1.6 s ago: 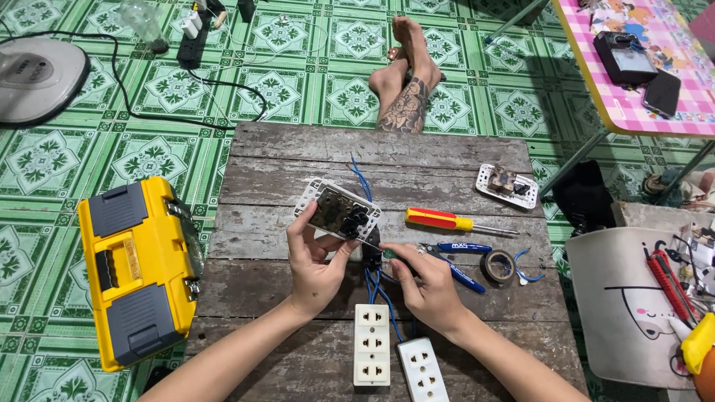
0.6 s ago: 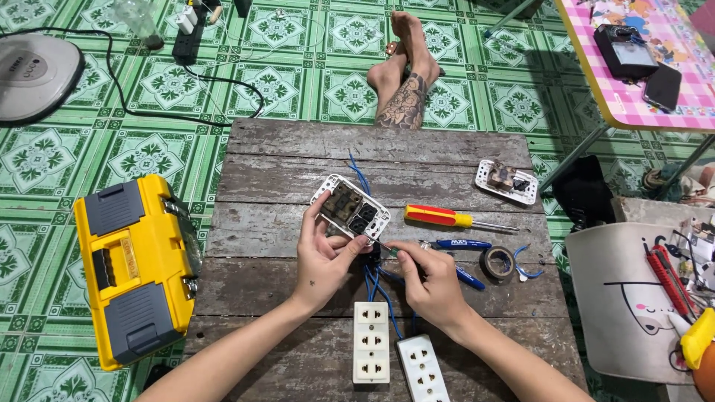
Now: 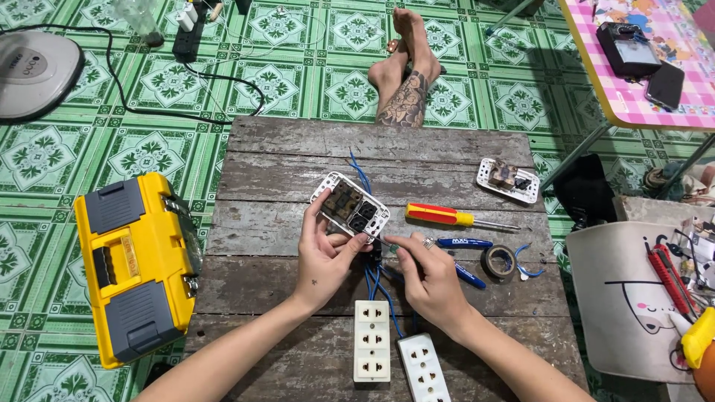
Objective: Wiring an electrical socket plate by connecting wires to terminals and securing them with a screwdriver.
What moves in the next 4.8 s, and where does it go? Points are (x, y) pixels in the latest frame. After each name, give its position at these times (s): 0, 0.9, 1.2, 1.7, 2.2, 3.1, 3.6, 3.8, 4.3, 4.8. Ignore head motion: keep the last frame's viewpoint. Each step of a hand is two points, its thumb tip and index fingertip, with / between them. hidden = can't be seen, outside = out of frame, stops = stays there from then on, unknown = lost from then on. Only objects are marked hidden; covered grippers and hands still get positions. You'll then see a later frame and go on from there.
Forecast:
white socket plate: (350, 207) (343, 211) (349, 214) (353, 217) (353, 222) (359, 227) stops
small green screwdriver: (395, 250) (394, 256) (403, 261) (406, 268) (413, 267) (418, 271) stops
left hand: (362, 235)/(324, 188) (360, 243)/(310, 198) (367, 246)/(322, 201) (372, 248)/(328, 199) (378, 255)/(330, 210) (383, 259)/(338, 224) stops
right hand: (400, 249)/(383, 239) (396, 259)/(381, 247) (397, 256)/(384, 246) (392, 259)/(384, 247) (394, 255)/(388, 252) (394, 260)/(390, 260) stops

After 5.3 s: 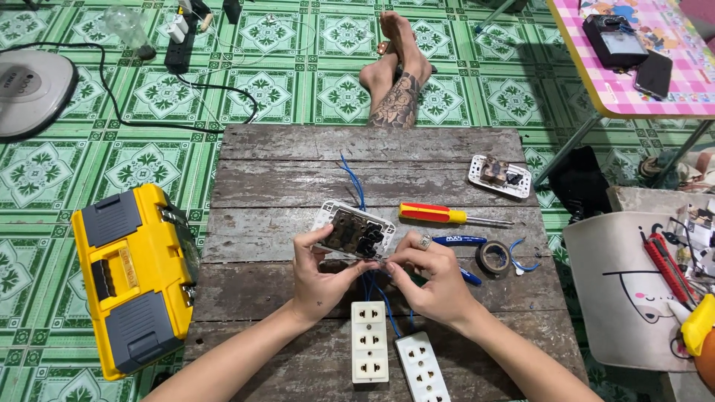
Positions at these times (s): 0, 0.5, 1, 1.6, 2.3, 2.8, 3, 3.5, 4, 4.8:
white socket plate: (354, 232) (356, 234) (355, 231) (355, 232) (354, 232) (317, 202) (301, 193) (291, 184) (298, 182) (302, 183)
small green screwdriver: (413, 276) (413, 275) (414, 274) (413, 272) (413, 273) (407, 262) (404, 267) (397, 282) stops
blue wire: (353, 179) (353, 179) (353, 179) (353, 179) (353, 179) (353, 179) (353, 179) (337, 193) (328, 194) (330, 204)
left hand: (379, 263)/(335, 228) (380, 264)/(337, 229) (377, 263)/(333, 227) (376, 264)/(332, 227) (377, 261)/(335, 226) (343, 222)/(291, 193) (321, 210)/(272, 190) (311, 201)/(266, 175) (318, 203)/(278, 170) (321, 207)/(289, 170)
right hand: (387, 262)/(384, 269) (386, 264)/(382, 266) (390, 261)/(383, 264) (390, 261)/(384, 261) (388, 259)/(382, 263) (398, 252)/(394, 245) (392, 240)/(389, 231) (346, 207)/(346, 201) (331, 199)/(328, 190) (331, 204)/(331, 206)

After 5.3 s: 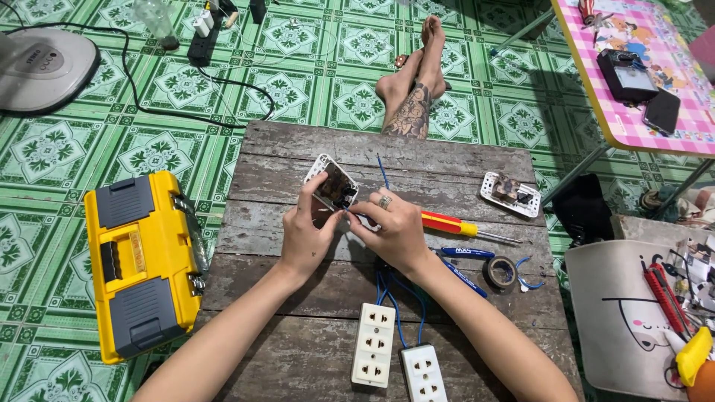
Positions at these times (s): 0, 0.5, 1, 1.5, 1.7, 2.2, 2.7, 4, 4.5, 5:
white socket plate: (333, 185) (340, 187) (344, 190) (343, 190) (344, 190) (353, 204) stops
small green screwdriver: (413, 288) (413, 288) (413, 288) (413, 288) (416, 276) (413, 240) (395, 247) stops
blue wire: (353, 210) (358, 204) (364, 202) (370, 204) (371, 204) (380, 207) stops
left hand: (343, 209)/(325, 169) (346, 211)/(337, 183) (347, 204)/(355, 201) (345, 204)/(353, 201) (345, 204)/(353, 201) (354, 215)/(360, 211) stops
right hand: (352, 208)/(354, 212) (358, 206)/(359, 204) (371, 204)/(364, 197) (432, 269)/(436, 266) (422, 287)/(426, 281) (421, 250)/(417, 235) (402, 256)/(389, 241) (392, 253)/(387, 233) (393, 248)/(388, 233) (394, 247)/(389, 233)

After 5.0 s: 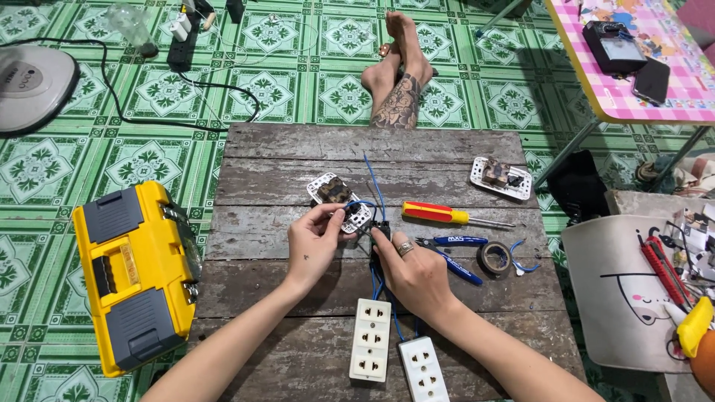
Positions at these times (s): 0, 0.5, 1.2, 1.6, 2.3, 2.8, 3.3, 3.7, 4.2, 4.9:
left hand: (340, 212)/(347, 207) (340, 212)/(348, 207) (341, 213)/(348, 208) (341, 212)/(347, 208) (341, 211)/(346, 205) (340, 211)/(346, 207) (339, 211)/(345, 206) (340, 216)/(345, 207) (350, 224)/(348, 206) (351, 226)/(348, 207)

